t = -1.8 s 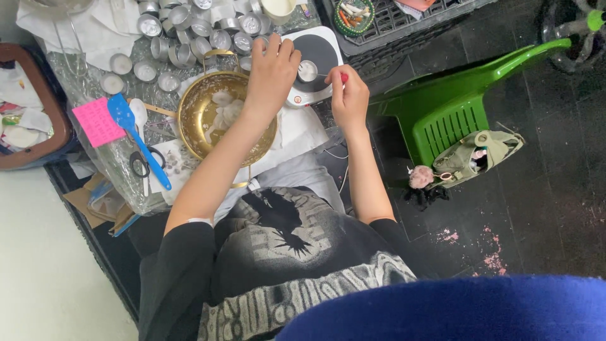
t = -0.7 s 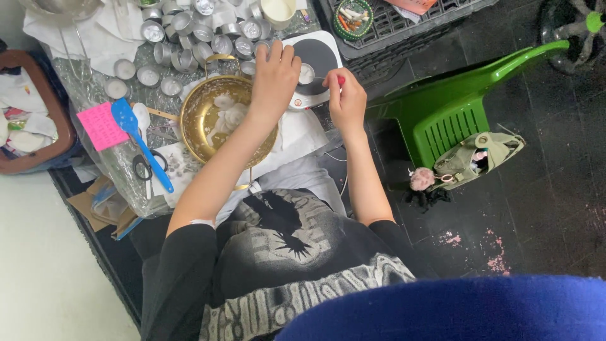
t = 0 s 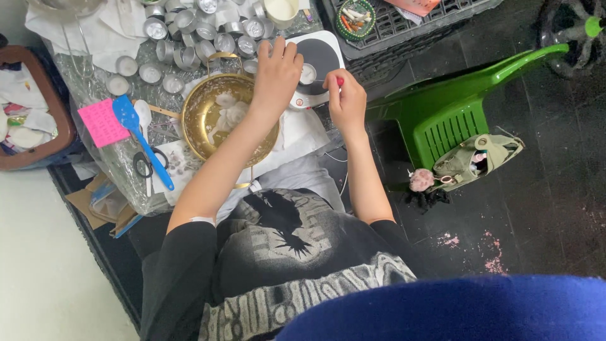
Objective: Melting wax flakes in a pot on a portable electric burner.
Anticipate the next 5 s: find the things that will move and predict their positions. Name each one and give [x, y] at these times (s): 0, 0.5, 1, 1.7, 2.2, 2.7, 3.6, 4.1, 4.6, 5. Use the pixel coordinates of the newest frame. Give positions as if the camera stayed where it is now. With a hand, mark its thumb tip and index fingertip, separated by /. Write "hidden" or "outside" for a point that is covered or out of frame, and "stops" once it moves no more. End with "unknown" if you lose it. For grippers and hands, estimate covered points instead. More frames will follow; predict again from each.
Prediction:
red-handled metal pick: [338, 81] [339, 77] [346, 77] [332, 77] [337, 78] [337, 79] [349, 73] [340, 70] [343, 72] [342, 75]
right hand: [331, 74]/[328, 81] [333, 70]/[329, 76] [340, 68]/[333, 77] [326, 69]/[322, 75] [330, 71]/[327, 79] [332, 71]/[329, 79] [341, 65]/[335, 73] [335, 61]/[331, 71] [337, 65]/[332, 74] [334, 67]/[330, 73]

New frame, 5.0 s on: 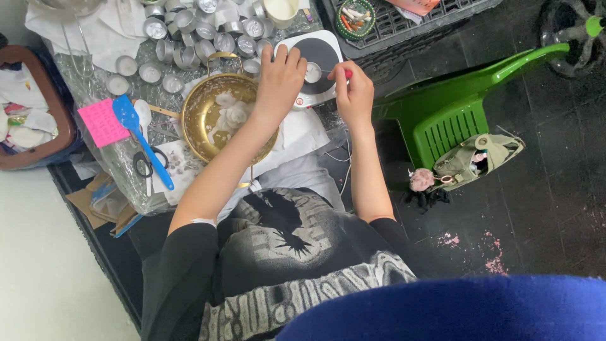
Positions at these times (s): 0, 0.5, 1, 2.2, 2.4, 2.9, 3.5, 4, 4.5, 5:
red-handled metal pick: [345, 74] [342, 75] [341, 73] [342, 79] [345, 75] [332, 69] [342, 70] [325, 66] [336, 57] [335, 59]
metal tweezers: hidden hidden hidden [273, 87] [249, 123] [239, 133] [241, 135] stops
left hand: [296, 71]/[297, 67] [296, 73]/[296, 69] [293, 72]/[294, 67] [268, 95]/[272, 86] [242, 130]/[245, 121] [233, 142]/[235, 132] [235, 142]/[238, 134] stops
right hand: [336, 66]/[332, 73] [334, 68]/[329, 73] [332, 68]/[328, 72] [336, 71]/[332, 79] [339, 68]/[335, 76] [326, 63]/[323, 71] [335, 64]/[332, 74] [315, 63]/[317, 70] [328, 53]/[327, 65] [327, 57]/[327, 68]

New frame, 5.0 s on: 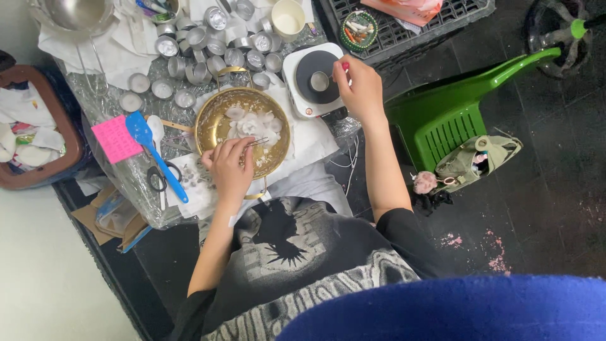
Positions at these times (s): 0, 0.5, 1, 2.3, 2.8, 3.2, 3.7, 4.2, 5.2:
red-handled metal pick: [344, 66] [343, 70] [341, 74] [357, 84] [350, 72] [350, 82] [355, 76] [353, 72] [348, 77]
right hand: [335, 64]/[335, 75] [332, 69]/[334, 76] [330, 73]/[332, 83] [351, 77]/[346, 85] [342, 67]/[338, 74] [343, 76]/[339, 83] [347, 71]/[344, 79] [345, 67]/[343, 76] [340, 72]/[338, 79]

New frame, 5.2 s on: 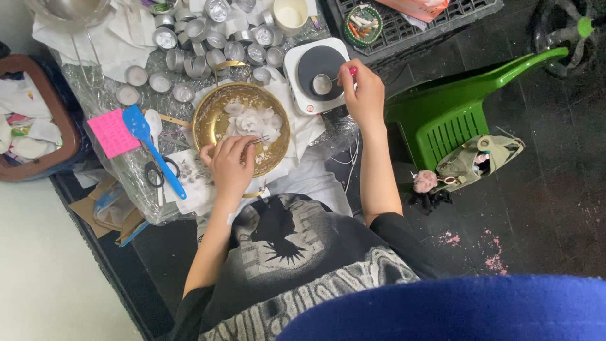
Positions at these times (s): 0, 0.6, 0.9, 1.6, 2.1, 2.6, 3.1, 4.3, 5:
small aluminum tealight cup with wax: [322, 84] [327, 79] [328, 79] [332, 77] [329, 71] stops
red-handled metal pick: [351, 71] [350, 72] [351, 63] [353, 59] [355, 67] [360, 52] [365, 59] [359, 57] [363, 60]
right hand: [343, 66]/[341, 73] [343, 67]/[340, 75] [343, 59]/[341, 64] [346, 54]/[344, 60] [346, 63]/[345, 70] [351, 49]/[350, 55] [357, 54]/[355, 61] [352, 51]/[349, 56] [357, 54]/[354, 59]

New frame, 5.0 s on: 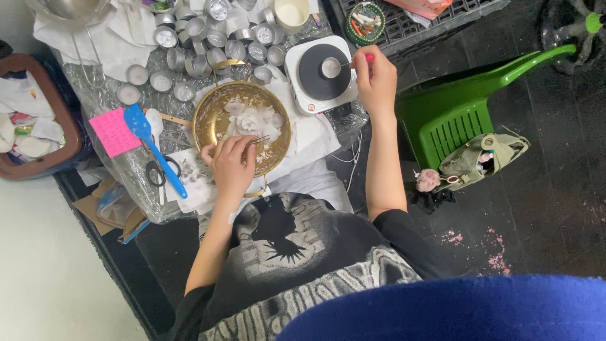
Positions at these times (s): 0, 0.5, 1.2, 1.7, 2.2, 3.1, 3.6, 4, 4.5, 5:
red-handled metal pick: [365, 59] [357, 60] [353, 56] [353, 57] [372, 57] [366, 65] [367, 65] [364, 64] stops
right hand: [359, 52]/[356, 58] [350, 56]/[347, 62] [344, 52]/[342, 58] [344, 52]/[342, 60] [365, 49]/[361, 57] [359, 58]/[357, 62] [361, 57]/[357, 63] stops

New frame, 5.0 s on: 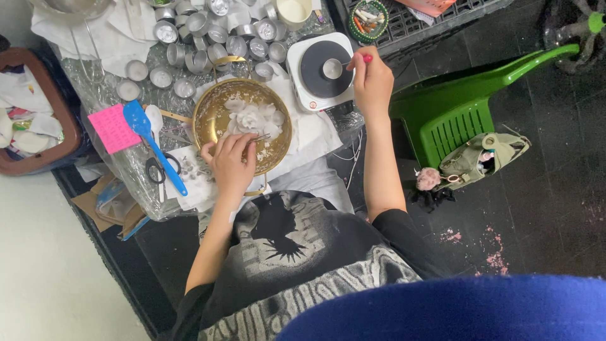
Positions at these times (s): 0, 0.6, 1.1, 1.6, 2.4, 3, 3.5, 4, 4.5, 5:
red-handled metal pick: [365, 60] [362, 55] [355, 54] [360, 53] [357, 59] [357, 53] [355, 50] [359, 51] [359, 57] [364, 58]
right hand: [358, 53]/[355, 59] [352, 49]/[353, 53] [347, 49]/[347, 54] [351, 47]/[350, 53] [348, 53]/[348, 61] [348, 50]/[348, 54] [346, 48]/[346, 54] [349, 49]/[350, 51] [348, 54]/[347, 59] [358, 52]/[356, 60]

